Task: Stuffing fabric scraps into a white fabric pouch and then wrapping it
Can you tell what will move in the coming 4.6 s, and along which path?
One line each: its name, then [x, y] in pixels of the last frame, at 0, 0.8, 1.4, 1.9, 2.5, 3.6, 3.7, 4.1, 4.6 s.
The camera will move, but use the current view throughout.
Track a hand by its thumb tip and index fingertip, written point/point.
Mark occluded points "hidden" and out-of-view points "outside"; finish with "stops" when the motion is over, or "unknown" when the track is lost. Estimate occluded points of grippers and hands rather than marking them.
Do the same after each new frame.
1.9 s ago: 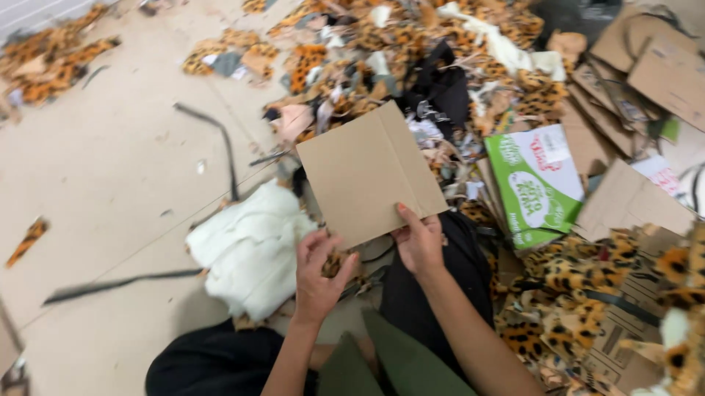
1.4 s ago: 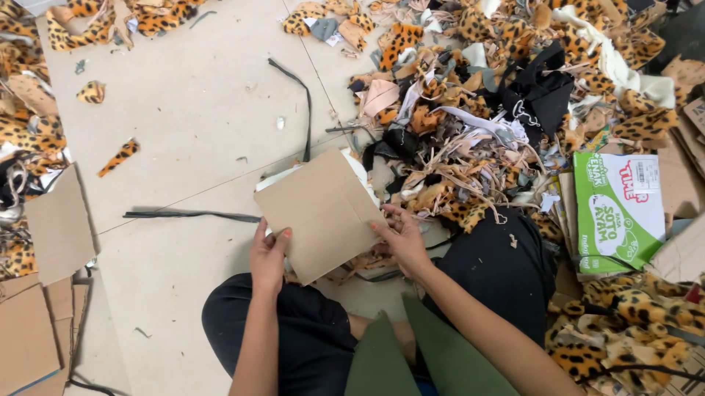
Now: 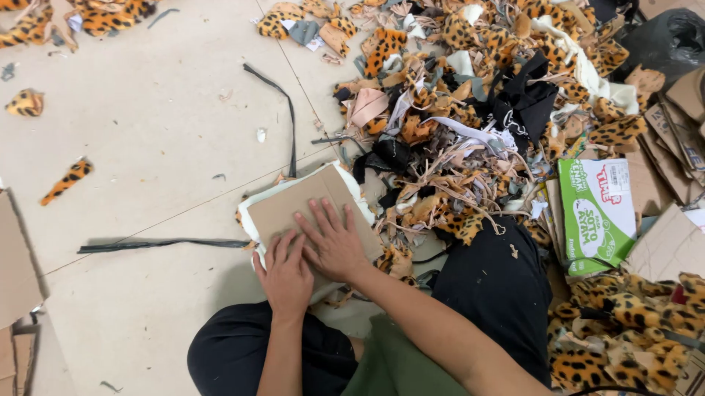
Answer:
rectangular leopard-print scrap: hidden hidden [420, 209] [447, 216] [329, 239] [279, 216] stops
small tangle of fabric scraps: [394, 264] [394, 264] [394, 264] [394, 264] [394, 264] [394, 264] [394, 264] [398, 256] [458, 166]
left hand: [300, 257]/[304, 237] [301, 256]/[301, 235] [377, 257]/[379, 243] [437, 209]/[442, 206] [320, 241]/[308, 219] [333, 251]/[335, 247] [366, 267]/[367, 264] [392, 285]/[392, 274] [429, 178]/[425, 170]
right hand: [300, 247]/[293, 215] [300, 245]/[298, 212] [436, 212]/[432, 208] [474, 192]/[455, 181] [356, 251]/[354, 225] [373, 229]/[371, 220] [398, 232]/[399, 227] [402, 256]/[402, 246] [481, 148]/[499, 129]

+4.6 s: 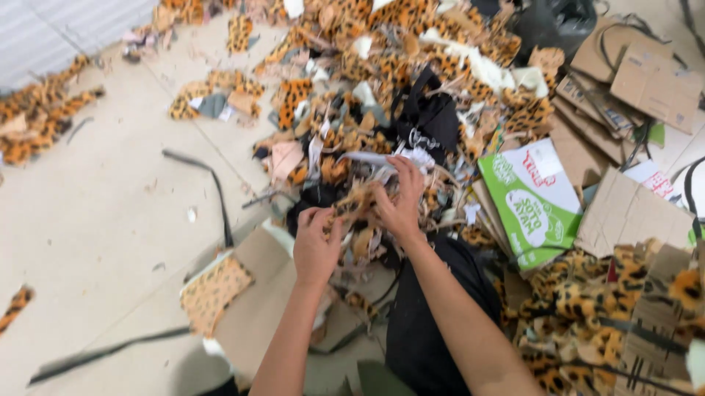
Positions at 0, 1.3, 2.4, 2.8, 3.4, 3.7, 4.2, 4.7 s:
small tangle of fabric scraps: [357, 205] [393, 141] hidden hidden hidden hidden hidden hidden
large bunch of fabric scraps: [424, 61] [424, 61] [394, 65] [394, 24] [384, 134] [385, 162] [388, 193] [385, 188]
white fleece scrap: hidden [364, 41] [364, 41] outside [362, 122] [369, 156] [377, 205] [332, 240]
left hand: [337, 221]/[333, 214] [410, 169]/[390, 142] [351, 75]/[337, 81] [388, 11]/[365, 22] [379, 133]/[350, 140] [384, 187]/[354, 182] [388, 252]/[378, 241] [325, 260]/[330, 262]
right hand: [377, 181]/[387, 158] [423, 133]/[428, 131] [410, 33]/[441, 31] [395, 22]/[405, 29] [390, 147]/[399, 130] [397, 183]/[407, 167] [393, 213]/[392, 198] [383, 219]/[376, 210]

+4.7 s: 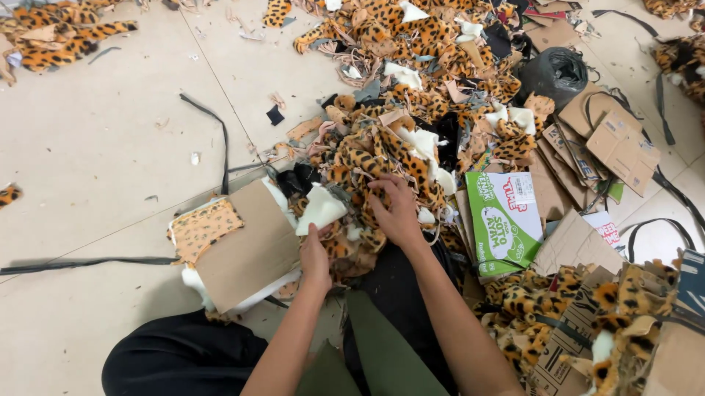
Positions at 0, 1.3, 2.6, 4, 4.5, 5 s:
white fleece scrap: [321, 209] [293, 178] stops
long leopard-print scrap: [372, 189] [340, 211] [240, 255] [275, 232] [270, 229] [264, 213]
left hand: [315, 216]/[315, 224] [324, 202]/[342, 204] [189, 288]/[180, 289] [248, 180]/[251, 176] [220, 184]/[214, 179] [183, 242]/[176, 244]
right hand: [372, 195]/[368, 186] [351, 207]/[348, 206] [248, 224]/[248, 212] [275, 273]/[287, 279] [275, 251]/[286, 239] [250, 232]/[267, 206]

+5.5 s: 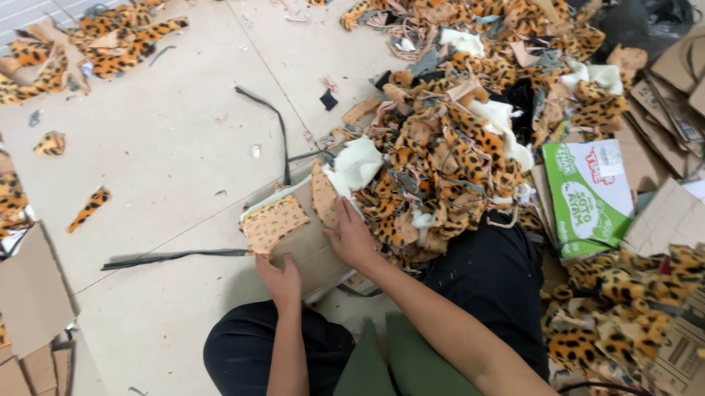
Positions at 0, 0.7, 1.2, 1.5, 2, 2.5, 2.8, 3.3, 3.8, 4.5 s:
small leopard-print strip: hidden [388, 201] [389, 215] [372, 221] [323, 214] [308, 201] stops
left hand: [286, 251]/[257, 247] [383, 212]/[376, 211] [388, 216]/[392, 204] [356, 240]/[352, 231] [307, 208]/[307, 200] [296, 191]/[293, 191] [293, 187]/[290, 186] [298, 193]/[296, 188] [325, 201]/[325, 192] [380, 207]/[382, 207]
right hand: [324, 232]/[337, 199] [410, 203]/[399, 186] [400, 192]/[400, 208] [379, 217]/[383, 205] [341, 232]/[335, 227] [309, 242]/[310, 226] [315, 230]/[311, 228] [318, 234]/[314, 218] [342, 234]/[334, 221] [400, 205]/[382, 197]

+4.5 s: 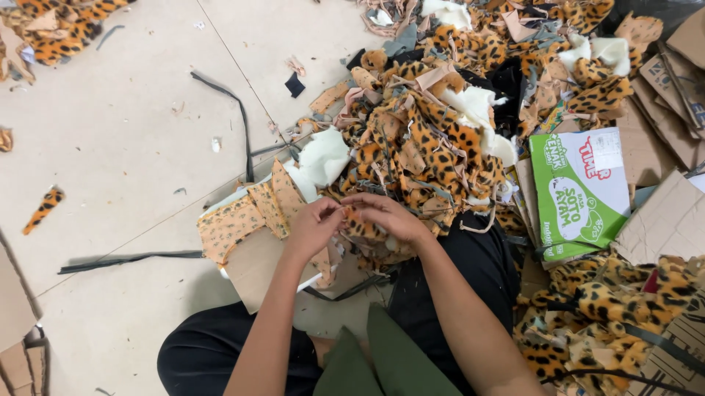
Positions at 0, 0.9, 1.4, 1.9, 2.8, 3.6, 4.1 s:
tapered leopard-print scrap: [355, 220] [346, 233] [292, 246] [263, 255] [269, 249] [258, 249] [258, 249]
wide leopard-print scrap: hidden hidden hidden hidden hidden [357, 174] [330, 214]
left hand: [341, 212]/[344, 211] [334, 233]/[344, 229] [300, 254]/[282, 217] [243, 242]/[243, 232] [268, 243]/[262, 230] [347, 189]/[344, 190] [328, 212]/[319, 212]
right hand: [358, 212]/[341, 201] [366, 231]/[341, 216] [307, 263]/[300, 207] [289, 271]/[299, 258] [281, 277]/[271, 249] [378, 190]/[378, 164] [344, 233]/[343, 203]

